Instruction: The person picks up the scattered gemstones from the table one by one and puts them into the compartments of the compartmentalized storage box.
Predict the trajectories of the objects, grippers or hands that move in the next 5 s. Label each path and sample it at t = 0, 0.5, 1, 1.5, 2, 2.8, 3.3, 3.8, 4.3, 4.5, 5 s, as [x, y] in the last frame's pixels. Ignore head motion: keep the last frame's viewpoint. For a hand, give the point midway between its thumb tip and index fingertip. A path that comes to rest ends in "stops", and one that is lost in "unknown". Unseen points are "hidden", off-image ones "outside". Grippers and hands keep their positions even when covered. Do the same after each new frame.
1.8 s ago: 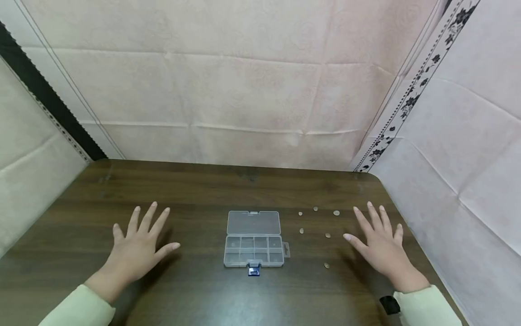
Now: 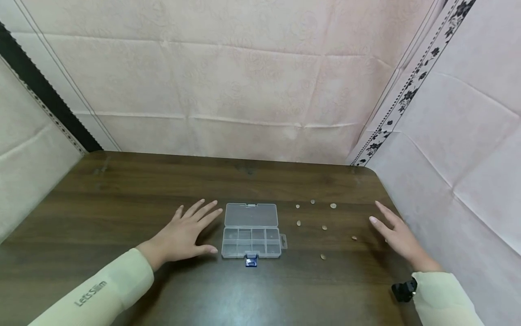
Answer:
right hand: [372, 208] [377, 217] [377, 224] [378, 231] [381, 237] [381, 240] [381, 239] [375, 229] [366, 220] [359, 217] [338, 213]

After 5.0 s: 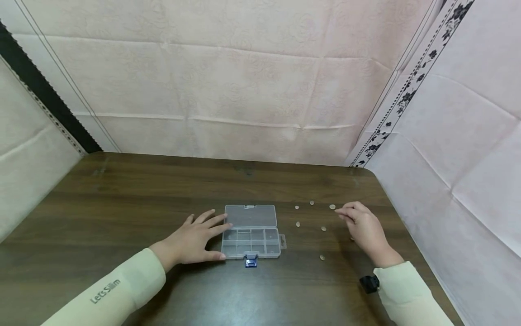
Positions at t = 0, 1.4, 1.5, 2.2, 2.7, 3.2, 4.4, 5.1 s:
right hand: [337, 214] [296, 223] [292, 225] [279, 235] [273, 235] [270, 233] [260, 226] [274, 220]

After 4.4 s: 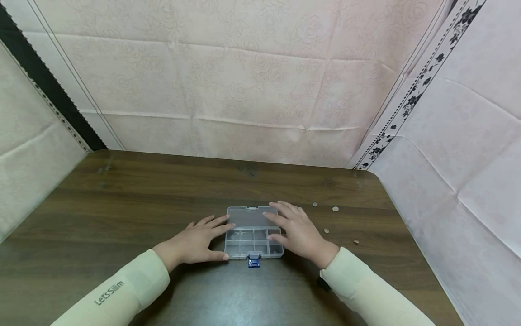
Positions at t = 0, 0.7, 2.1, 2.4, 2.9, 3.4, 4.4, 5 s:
right hand: [264, 227] [278, 221] [335, 224] [342, 226] [346, 230] [349, 236] [350, 241] [350, 242]

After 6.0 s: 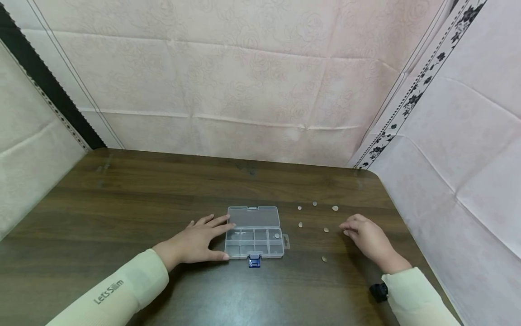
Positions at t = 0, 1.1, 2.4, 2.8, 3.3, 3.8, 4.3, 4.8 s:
right hand: [341, 230] [302, 222] [269, 229] [262, 233] [259, 236] [253, 231] [260, 236] [278, 238]

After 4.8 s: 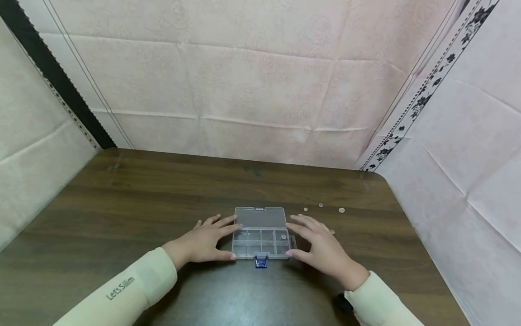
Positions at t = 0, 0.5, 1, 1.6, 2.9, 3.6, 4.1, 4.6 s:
right hand: [285, 239] [304, 234] [313, 238] [320, 246] [324, 258] stops

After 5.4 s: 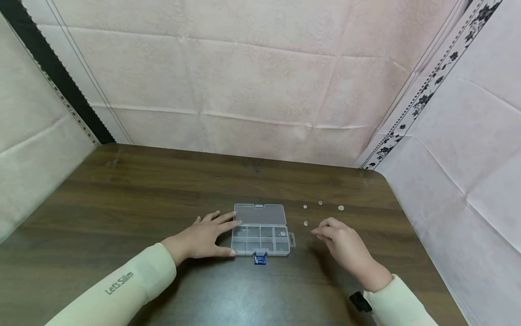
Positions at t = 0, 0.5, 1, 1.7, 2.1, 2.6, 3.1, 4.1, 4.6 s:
right hand: [315, 235] [307, 228] [295, 227] [277, 227] [267, 229] [255, 231] [251, 232] [245, 225] [256, 222]

